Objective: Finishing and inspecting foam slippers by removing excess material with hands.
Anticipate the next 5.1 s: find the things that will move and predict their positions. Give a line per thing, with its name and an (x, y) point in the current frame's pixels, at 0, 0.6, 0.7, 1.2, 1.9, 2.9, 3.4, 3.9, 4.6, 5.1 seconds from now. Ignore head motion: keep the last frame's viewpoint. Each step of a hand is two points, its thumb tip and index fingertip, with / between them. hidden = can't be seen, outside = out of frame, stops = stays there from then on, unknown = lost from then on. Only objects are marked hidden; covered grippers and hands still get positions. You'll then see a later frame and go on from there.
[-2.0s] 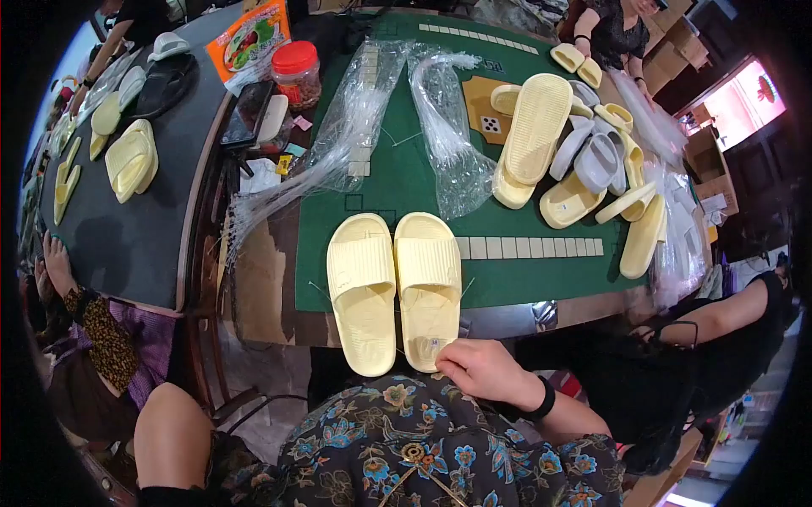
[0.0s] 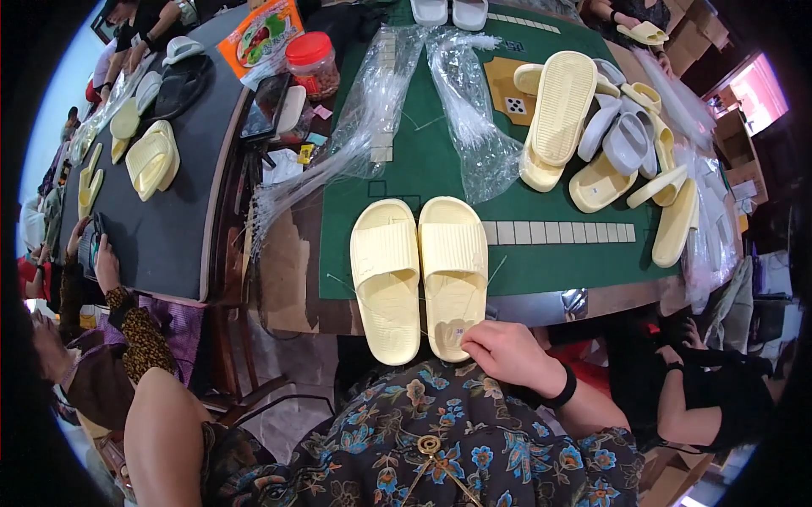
thin clear plastic loop tie: hidden (437, 344) (439, 347) (432, 361) (456, 387) (419, 281) (422, 246) (421, 238) (422, 242) (418, 203)

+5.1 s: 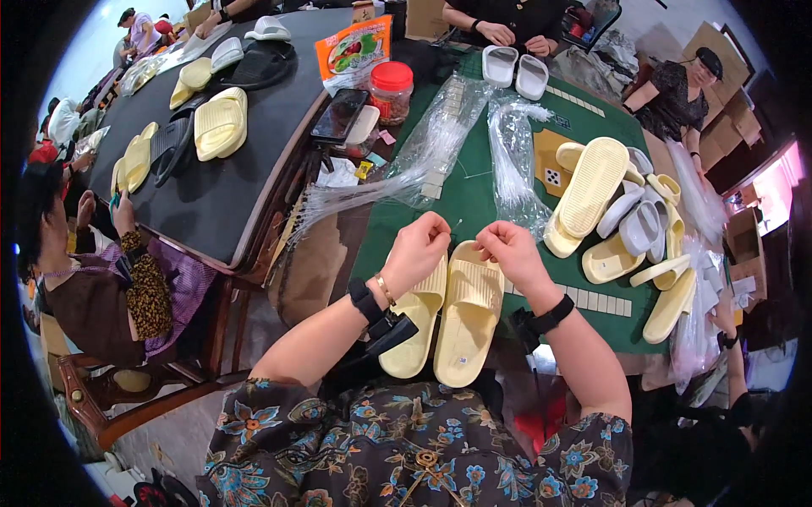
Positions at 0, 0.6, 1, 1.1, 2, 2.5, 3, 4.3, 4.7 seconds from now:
thin clear plastic loop tie: (454, 241) (475, 249) (476, 251) (475, 251) (454, 268) (448, 269) (444, 259) (455, 249) (457, 249)
left hand: (445, 237)/(443, 232) (500, 331)/(496, 299) (520, 339)/(519, 332) (518, 341)/(518, 334) (396, 245)/(386, 254) (406, 240)/(394, 246) (404, 232)/(394, 231) (451, 250)/(451, 249) (452, 252)/(451, 252)
right hand: (481, 235)/(479, 241) (497, 222)/(492, 226) (489, 224)/(484, 230) (482, 231)/(482, 235) (486, 242)/(482, 246) (484, 243)/(481, 247) (483, 237)/(480, 243) (463, 252)/(465, 250) (463, 251)/(465, 249)

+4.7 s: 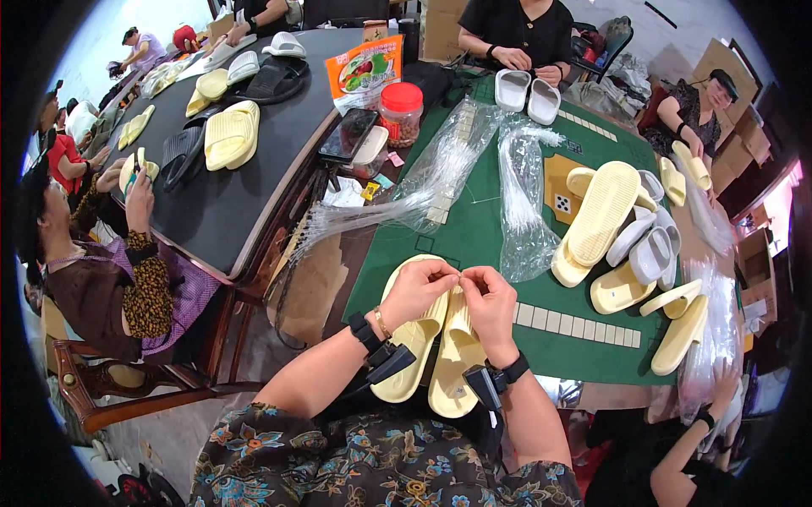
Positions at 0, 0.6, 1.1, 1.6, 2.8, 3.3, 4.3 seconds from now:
pale yellow foam slipper: (411, 337) (411, 337) (411, 337) (411, 337) (418, 334) (699, 227) (658, 298)
pale yellow foam slipper with size sticker: (458, 346) (458, 346) (458, 346) (458, 346) (482, 329) (680, 271) (657, 288)
pale yellow foam slipper: (231, 144) (231, 144) (231, 144) (231, 144) (243, 139) (258, 152) (398, 335)
pale yellow foam slipper with size sticker: (236, 119) (236, 119) (236, 119) (236, 119) (250, 113) (288, 83) (510, 352)
left hand: (454, 279)/(454, 279) (455, 281)/(453, 281) (454, 278)/(455, 275) (477, 316)/(495, 298) (215, 158)/(230, 158) (230, 182)/(242, 165) (394, 264)/(403, 242)
right hand: (465, 278)/(467, 276) (466, 279)/(471, 270) (467, 278)/(470, 270) (485, 276)/(482, 270) (443, 332)/(456, 346) (668, 263)/(665, 272) (543, 294)/(536, 292)

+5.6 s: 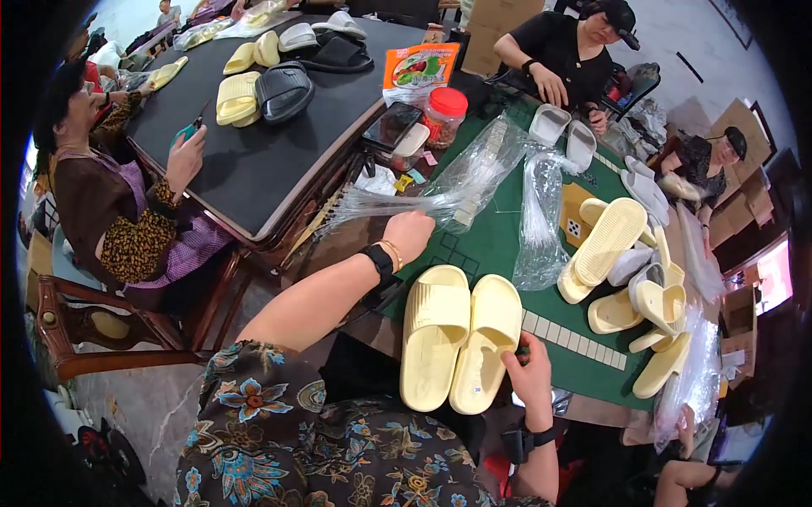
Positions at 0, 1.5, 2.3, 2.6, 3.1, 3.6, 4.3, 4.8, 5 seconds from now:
pale yellow foam slipper with size sticker: (486, 343) (471, 333) stops
thin clear plastic loop tie: hidden (443, 345) (425, 399) (418, 419) (437, 356) (438, 327) (454, 332) (455, 332) (449, 319)
left hand: (426, 234)/(424, 232) (430, 319)/(430, 326) (405, 366)/(403, 374) (388, 406)/(382, 411) (410, 357)/(400, 371) (407, 317)/(403, 315) (425, 353)/(436, 338) (421, 345)/(425, 337) (401, 280)/(396, 269)
right hand: (506, 353)/(521, 333) (459, 365)/(456, 362) (447, 406)/(453, 403) (450, 420)/(451, 418) (465, 369)/(466, 366) (477, 349)/(477, 330) (476, 358)/(480, 329) (493, 343)/(493, 330) (522, 303)/(522, 299)

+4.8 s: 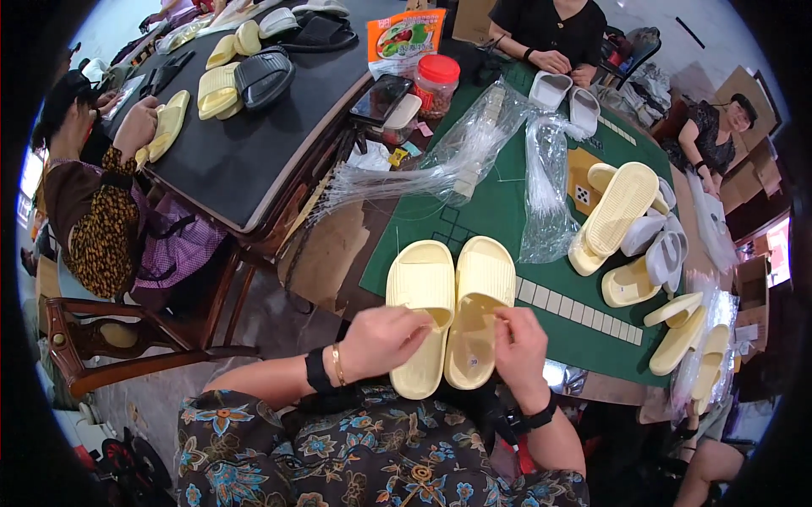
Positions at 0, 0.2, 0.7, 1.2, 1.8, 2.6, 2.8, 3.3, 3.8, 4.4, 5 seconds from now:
pale yellow foam slipper: (421, 304) (421, 304) (421, 304) (421, 304) (421, 304) (421, 304) (421, 304) (421, 304) (589, 273) (692, 274) (692, 274)
pale yellow foam slipper with size sticker: (480, 309) (480, 309) (480, 309) (480, 309) (480, 309) (480, 309) (480, 309) (478, 310) (659, 282) (708, 281) (708, 281)
black foam slipper: (264, 86) (264, 86) (264, 86) (264, 86) (264, 86) (264, 86) (264, 86) (264, 86) (270, 83) (420, 243) (420, 310)
black foam slipper with size sticker: (266, 60) (266, 60) (266, 60) (266, 60) (266, 60) (266, 60) (266, 60) (266, 60) (280, 61) (534, 212) (554, 296)
thin clear plastic loop tie: (459, 312) (453, 299) (457, 293) (470, 249) (470, 254) (468, 256) (468, 256) hidden hidden hidden hidden
left hand: (423, 329)/(427, 320) (399, 260)/(393, 248) (410, 234)/(404, 220) (462, 253)/(462, 250) (463, 259)/(464, 254) (467, 257)/(465, 254) (463, 251)/(461, 247) (261, 97)/(263, 115) (252, 102)/(258, 104) (353, 238)/(374, 214) (359, 282)/(382, 267)
right hand: (501, 322)/(501, 308) (531, 277)/(531, 272) (518, 252)/(518, 252) (483, 251)/(480, 246) (476, 256)/(475, 250) (477, 260)/(478, 257) (479, 262)/(480, 256) (492, 314)/(518, 276) (677, 284)/(690, 270) (599, 275)/(586, 260) (592, 302)/(580, 301)

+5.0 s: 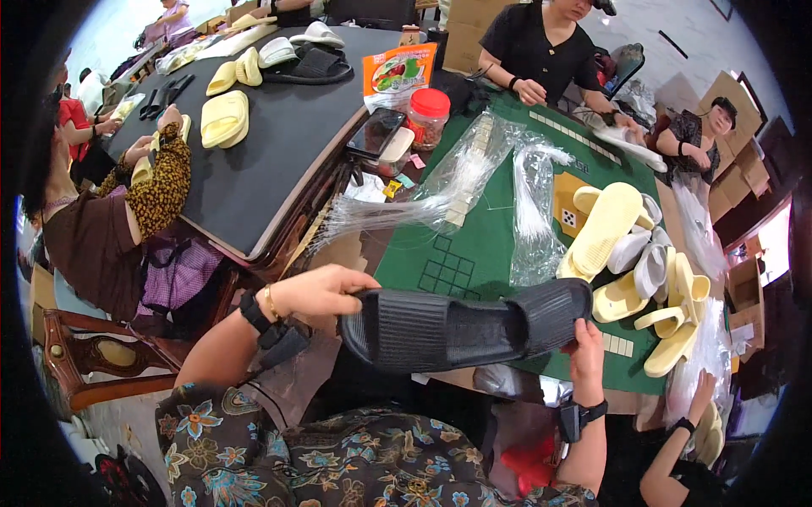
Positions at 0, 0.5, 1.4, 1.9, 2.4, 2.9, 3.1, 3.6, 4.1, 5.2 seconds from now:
black foam slipper: (419, 331) (409, 325) (405, 317) stops
black foam slipper with size sticker: (543, 316) (481, 328) (471, 335) stops
thin clear plastic loop tie: hidden hidden hidden (315, 116) (327, 162) (306, 175) (304, 177) (429, 321) (428, 284) (409, 354)
bundle of clear plastic ties: (383, 214) (383, 214) (403, 214) (373, 198) (380, 217) stops
left hand: (359, 308)/(380, 294) (451, 243)/(454, 232) (384, 223)/(386, 220) (316, 110)/(322, 114) (321, 142)/(324, 144) (294, 149)/(297, 150) (308, 161)/(309, 161) (414, 321)/(423, 311) (349, 247)/(351, 240) (376, 397)/(393, 388)
right hand: (580, 319)/(568, 319) (544, 286)/(535, 291) (513, 328)/(514, 318) (526, 317)/(525, 310) (527, 319)/(526, 312) (526, 318)/(523, 313) (524, 320)/(521, 314) (442, 333)/(442, 323) (517, 329)/(510, 334) (404, 417)/(407, 416)

